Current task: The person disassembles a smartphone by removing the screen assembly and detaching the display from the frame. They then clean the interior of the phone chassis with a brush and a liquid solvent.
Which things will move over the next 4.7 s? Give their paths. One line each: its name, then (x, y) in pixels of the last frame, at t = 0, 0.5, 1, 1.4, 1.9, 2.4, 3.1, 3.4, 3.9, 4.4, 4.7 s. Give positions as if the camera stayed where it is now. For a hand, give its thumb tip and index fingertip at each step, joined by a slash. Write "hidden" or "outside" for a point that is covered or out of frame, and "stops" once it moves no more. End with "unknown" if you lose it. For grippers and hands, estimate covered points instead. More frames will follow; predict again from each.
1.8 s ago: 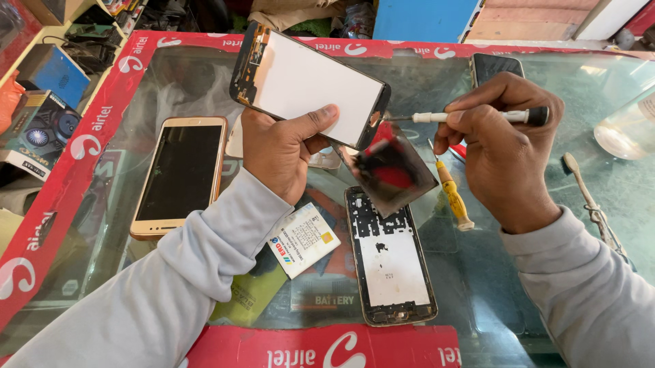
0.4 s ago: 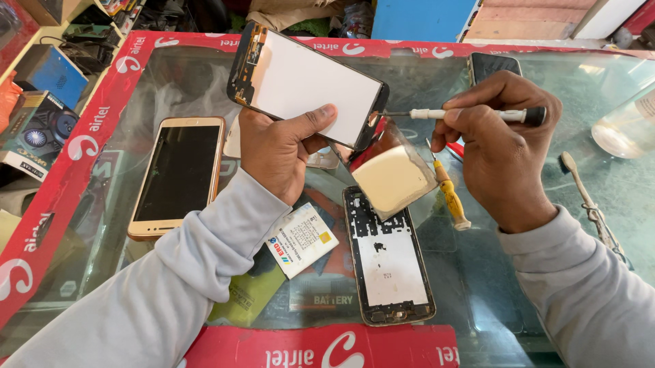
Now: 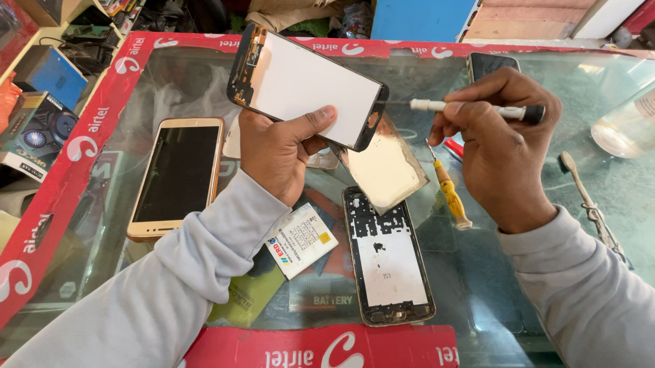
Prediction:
white screwdriver with black cap: (467, 108) (468, 110) (460, 118) (443, 133) (441, 137) (459, 113) (495, 115) (488, 134) (482, 123) (351, 184) (288, 229)
phone display panel with white back: (308, 87) (309, 89) (308, 89) (307, 87) (307, 89) (318, 94) (382, 130) (394, 130) (386, 133) (278, 215) (231, 252)
silver and black reflector sheet: (384, 167) (388, 172) (387, 169) (384, 168) (383, 171) (370, 188) (376, 245) (380, 237) (260, 85) (151, 66) (159, 82)
left hand: (330, 110)/(316, 82) (330, 112)/(315, 80) (329, 111)/(316, 84) (328, 111)/(316, 84) (328, 111)/(313, 82) (335, 119)/(320, 88) (373, 162)/(370, 121) (369, 182)/(372, 125) (244, 48)/(230, 34) (129, 2)/(93, 8) (142, 19)/(114, 29)
right hand: (461, 104)/(455, 113) (463, 105)/(455, 117) (454, 114)/(446, 120) (440, 126)/(434, 130) (442, 134)/(434, 135) (478, 100)/(464, 107) (454, 82)/(412, 94) (411, 115)/(402, 112) (418, 113)/(404, 115) (279, 196)/(280, 168) (229, 239)/(237, 210)

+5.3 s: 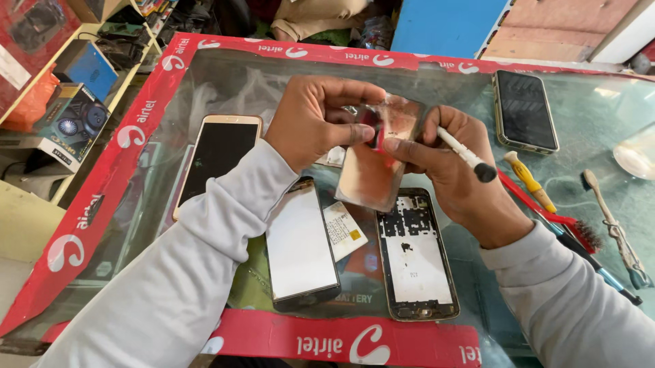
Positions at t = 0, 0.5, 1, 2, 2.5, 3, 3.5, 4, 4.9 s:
white screwdriver with black cap: (460, 149) (470, 155) (471, 152) (469, 160) (469, 158) (457, 162) (412, 214) (410, 229) (369, 347)
silver and black reflector sheet: (377, 151) (386, 152) (383, 146) (380, 153) (379, 154) (372, 170) (345, 257) (305, 279) hidden
left hand: (368, 132)/(377, 100) (368, 118)/(360, 98) (365, 109)/(358, 90) (363, 120)/(359, 99) (354, 93)/(361, 100) (347, 86)/(352, 95) (317, 164)/(316, 154) (299, 191)/(309, 165) (321, 194)/(322, 161)
right hand: (395, 140)/(429, 141) (405, 143)/(443, 139) (404, 140)/(451, 140) (405, 146)/(443, 139) (405, 147)/(442, 141) (397, 160)/(430, 145) (352, 228)/(383, 203) (343, 231)/(376, 219) (290, 353)/(326, 305)

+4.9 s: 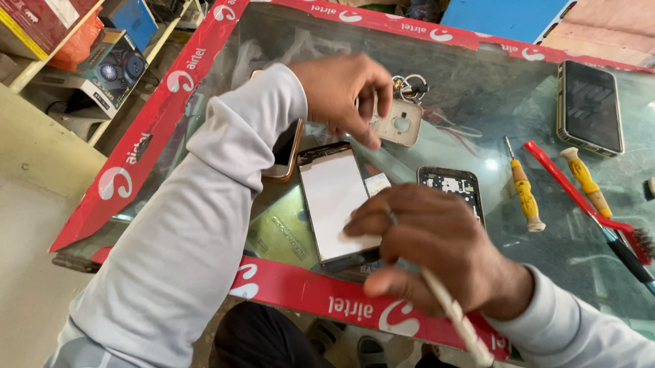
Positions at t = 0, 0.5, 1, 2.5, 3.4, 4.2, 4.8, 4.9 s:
white screwdriver with black cap: (442, 296) (523, 212) (563, 197) (562, 195) (571, 200) stops
silver and black reflector sheet: hidden hidden hidden (364, 215) (336, 250) (371, 215) stops
left hand: (381, 153)/(386, 120) outside/(319, 347) outside (399, 296)/(392, 252) (325, 315)/(305, 285) (360, 289)/(370, 275) (363, 287)/(359, 270) (367, 289)/(358, 270)
right hand: (365, 288)/(390, 255) (466, 150)/(444, 178) (511, 125)/(477, 158) (504, 130)/(493, 166) (517, 133)/(498, 166) stops

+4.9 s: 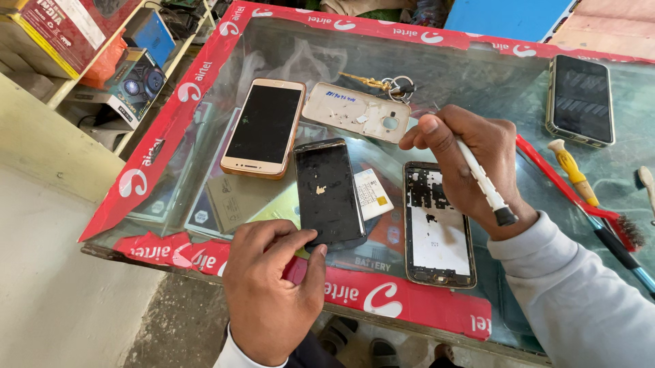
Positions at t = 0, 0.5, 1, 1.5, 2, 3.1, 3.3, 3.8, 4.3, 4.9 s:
white screwdriver with black cap: (477, 171) (608, 116) (561, 130) (547, 110) (513, 322) (487, 318) (484, 317) (473, 311) stops
silver and black reflector sheet: (329, 194) (327, 191) (309, 200) stops
open phone chassis: (438, 225) (438, 225) (438, 225) (428, 209) (420, 216) stops
left hand: (321, 250)/(311, 234) (358, 257)/(355, 225) (413, 203)/(419, 161) (424, 174)/(438, 145) (412, 190)/(437, 150) (402, 191)/(422, 156) (402, 190)/(421, 156) (404, 193)/(422, 158) stops
right hand: (423, 115)/(425, 147) (548, 70)/(498, 95) (510, 120)/(493, 113) (512, 96)/(501, 97) (499, 303)/(511, 295) (468, 294)/(480, 295) (464, 294)/(475, 294) (453, 294)/(471, 289) (459, 289)/(474, 292) (454, 283)/(468, 291)

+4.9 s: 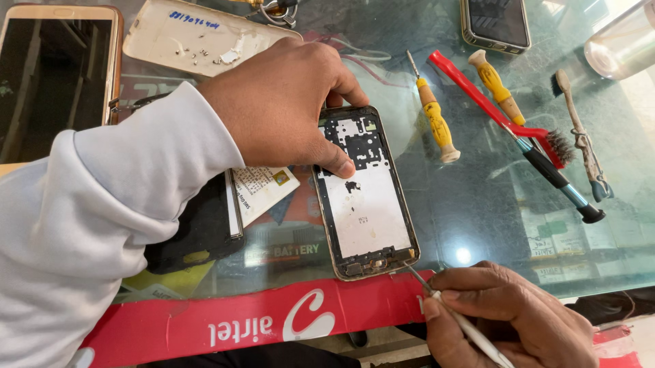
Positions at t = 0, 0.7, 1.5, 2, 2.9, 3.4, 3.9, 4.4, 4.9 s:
white screwdriver with black cap: (467, 325) (460, 328) (475, 332) (516, 320) (417, 340) (415, 365) outside outside outside
left hand: (339, 175)/(354, 119) (341, 173)/(357, 114) (337, 173)/(357, 111) (341, 174)/(358, 114) (340, 174)/(348, 102) (342, 176)/(354, 116) (341, 186)/(355, 120) (340, 186)/(349, 112) (340, 186)/(348, 110)
right hand: (430, 288)/(452, 296) (428, 294)/(446, 297) (431, 303)/(441, 298) (480, 293)/(494, 297) (392, 316)/(412, 318) (378, 327)/(398, 330) (393, 340)/(425, 353) (376, 347)/(405, 364) (391, 331)/(421, 350)

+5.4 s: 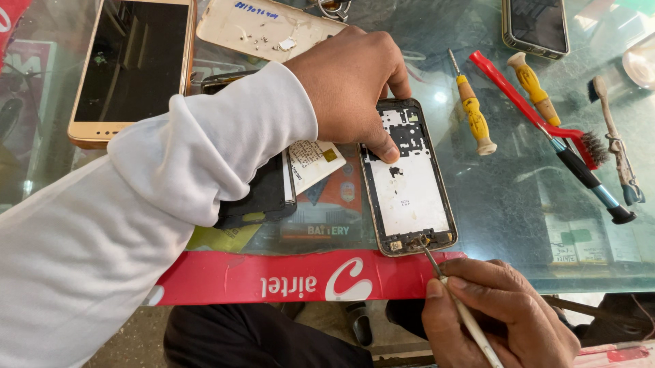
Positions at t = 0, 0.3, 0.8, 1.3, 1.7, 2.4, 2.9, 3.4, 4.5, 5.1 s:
white screwdriver with black cap: (464, 311) (471, 309) (449, 312) (443, 308) (446, 307) (457, 312) (458, 311) (461, 306) (464, 309) (462, 301)
right hand: (437, 272)/(465, 282) (444, 266)/(472, 279) (421, 276)/(445, 285) (416, 282)/(436, 285) (421, 280)/(442, 289) (425, 280)/(446, 288) (440, 278)/(461, 288) (440, 274)/(456, 283) (442, 274)/(462, 288) (440, 273)/(452, 280)

